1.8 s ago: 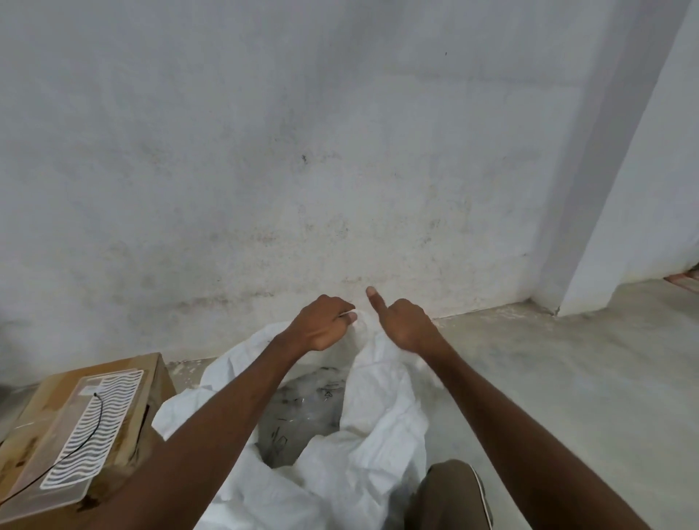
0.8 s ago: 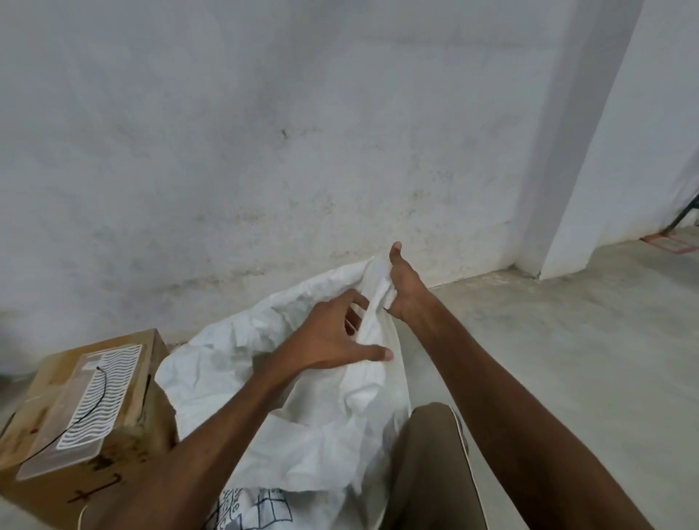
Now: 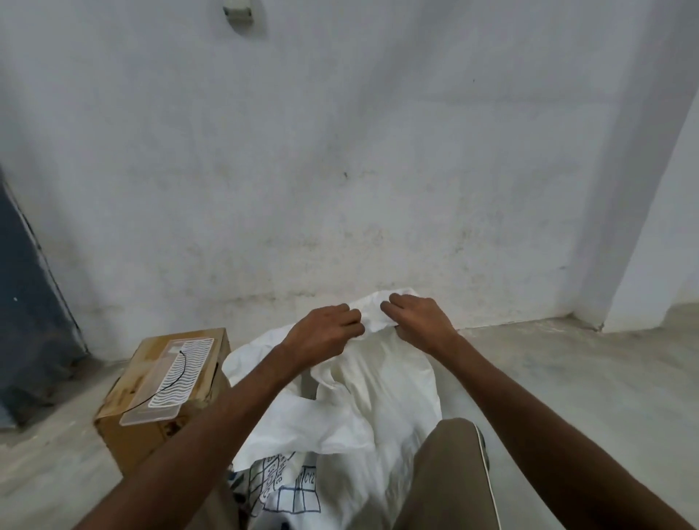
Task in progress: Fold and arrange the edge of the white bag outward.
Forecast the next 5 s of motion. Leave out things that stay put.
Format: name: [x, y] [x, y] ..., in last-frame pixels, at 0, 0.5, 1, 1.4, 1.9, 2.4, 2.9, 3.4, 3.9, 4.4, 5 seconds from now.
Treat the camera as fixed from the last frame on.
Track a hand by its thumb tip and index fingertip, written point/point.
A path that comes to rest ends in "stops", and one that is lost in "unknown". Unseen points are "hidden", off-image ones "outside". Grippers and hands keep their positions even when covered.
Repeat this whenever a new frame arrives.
large white woven sack: [344, 421] [343, 436] [342, 433] [336, 445] [331, 448] [329, 438] [328, 444] [328, 451] [324, 450] [327, 452] [329, 454]
left hand: [335, 334]/[349, 335] [352, 355]/[356, 339] [351, 355]/[353, 320] [323, 346]/[331, 337] [313, 362]/[311, 339] [286, 347]/[309, 320] [298, 353]/[296, 340] [310, 357]/[311, 339] [279, 377]/[292, 342] [295, 396]/[303, 378] [311, 416]/[313, 371]
right hand: [406, 326]/[396, 319] [395, 329]/[386, 322] [415, 333]/[403, 324] [366, 347]/[367, 336] [382, 330]/[380, 326] [379, 325]/[360, 315] [378, 324]/[363, 313] [346, 352]/[338, 346] [364, 353]/[349, 347] [339, 381]/[341, 374] [359, 392]/[349, 390]

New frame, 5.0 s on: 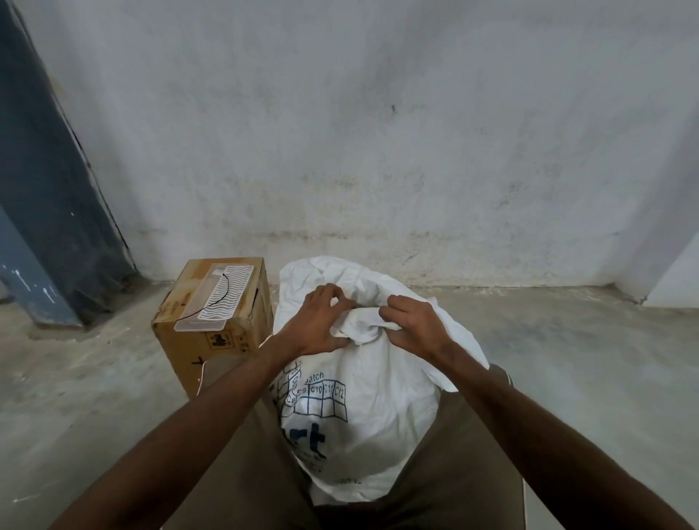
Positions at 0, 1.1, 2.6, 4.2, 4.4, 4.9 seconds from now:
large white woven sack: [366, 377] [367, 376] [356, 377] [356, 361] [358, 359] [356, 353]
left hand: [350, 342]/[354, 302] [322, 334]/[335, 324] [328, 360]/[328, 369] unknown
right hand: [399, 326]/[391, 322] [366, 342]/[364, 324] [347, 394]/[360, 375] [308, 393]/[314, 376] [290, 403]/[305, 369] [303, 389]/[304, 381]

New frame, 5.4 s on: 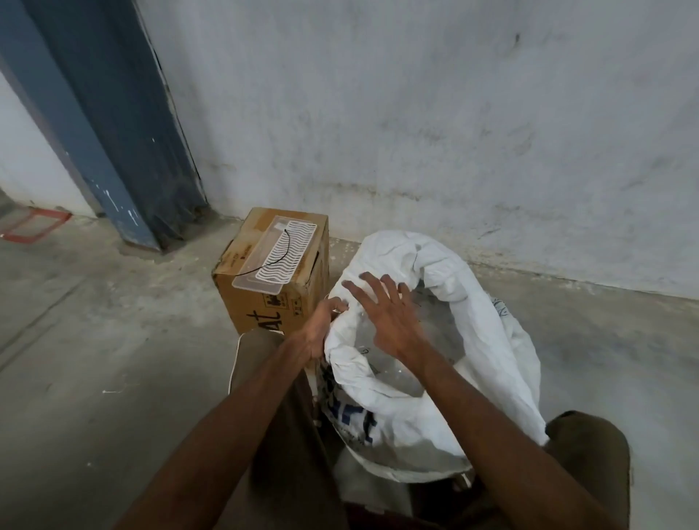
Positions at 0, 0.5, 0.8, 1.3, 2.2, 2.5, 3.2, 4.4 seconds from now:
large white woven sack: [431, 355] [421, 359] [419, 359] [418, 365] stops
left hand: [349, 310]/[361, 316] [356, 308]/[343, 294] [349, 323]/[349, 303] [356, 323]/[335, 285] [366, 310]/[362, 299] [361, 318]/[358, 305] [385, 298]/[382, 257] [423, 306]/[419, 281]
right hand: [383, 326]/[353, 284] [367, 306]/[349, 287] [370, 300]/[344, 269] [377, 303]/[377, 296] [388, 302]/[383, 291] [410, 293]/[399, 284] [424, 291]/[426, 268] [468, 331]/[477, 310]

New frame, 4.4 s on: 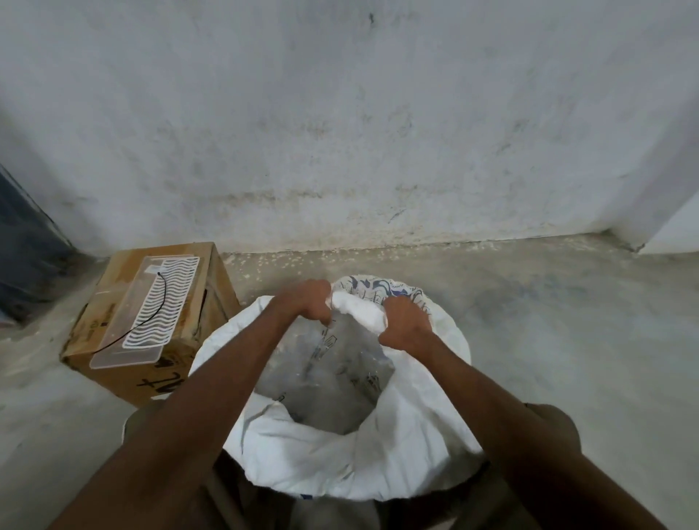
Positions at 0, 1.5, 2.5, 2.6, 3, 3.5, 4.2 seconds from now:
left hand: [331, 325]/[323, 297] [382, 316]/[405, 272] [419, 309]/[423, 301] [415, 323]/[443, 295] [424, 307]/[423, 297] [429, 311]/[427, 304] [435, 327]/[449, 311]
right hand: [382, 339]/[387, 313] [404, 331]/[406, 313] [421, 339]/[430, 304] [428, 345]/[432, 320] [415, 363]/[450, 341] [415, 356]/[442, 333] [431, 380]/[442, 365]

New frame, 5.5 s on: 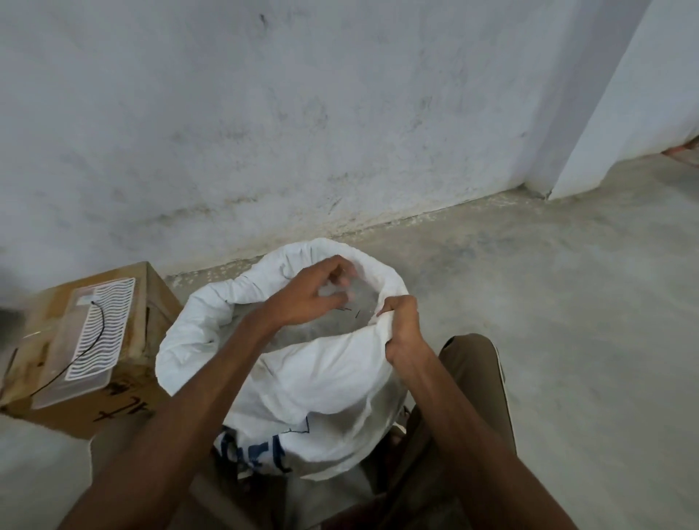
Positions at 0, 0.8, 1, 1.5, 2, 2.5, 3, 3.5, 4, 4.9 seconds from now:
large white woven sack: [293, 358] [294, 408] [293, 411] [297, 405] [301, 401] [299, 400] [304, 397] [300, 397] [303, 398] [302, 380]
left hand: [350, 303]/[356, 276] [324, 370]/[335, 352] [337, 387]/[333, 363] [323, 376]/[324, 354] [311, 405]/[310, 368] [302, 402]/[308, 390] [282, 413]/[279, 387] [280, 453]/[285, 427] [291, 436]/[283, 407] [252, 440]/[260, 427]
right hand: [381, 310]/[374, 315] [350, 327]/[340, 333] [351, 349]/[342, 339] [354, 382]/[405, 316] [385, 375]/[371, 376] [339, 402]/[337, 368] [359, 403]/[343, 379] [319, 413]/[309, 397] [322, 435]/[309, 406] [313, 458]/[308, 428]

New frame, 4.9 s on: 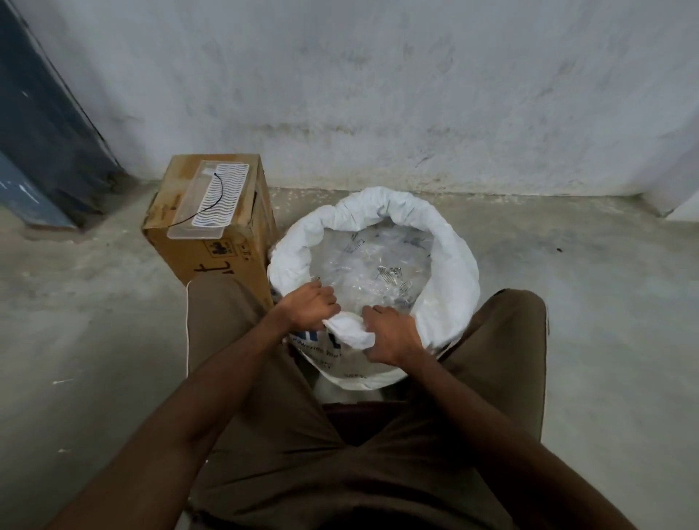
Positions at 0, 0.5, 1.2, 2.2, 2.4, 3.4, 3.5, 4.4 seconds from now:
left hand: [320, 318]/[328, 312] [338, 333]/[346, 306] [286, 279]/[285, 285] [269, 290]/[286, 292] [304, 280]/[310, 286] [306, 193]/[306, 199] [312, 196]/[311, 204] [343, 194]/[338, 203]
right hand: [367, 349]/[369, 325] [347, 331]/[351, 312] [344, 338]/[345, 313] [326, 325]/[335, 312] [336, 321]/[350, 303] [459, 208]/[453, 225] [458, 214]/[450, 229] [435, 212]/[434, 217]

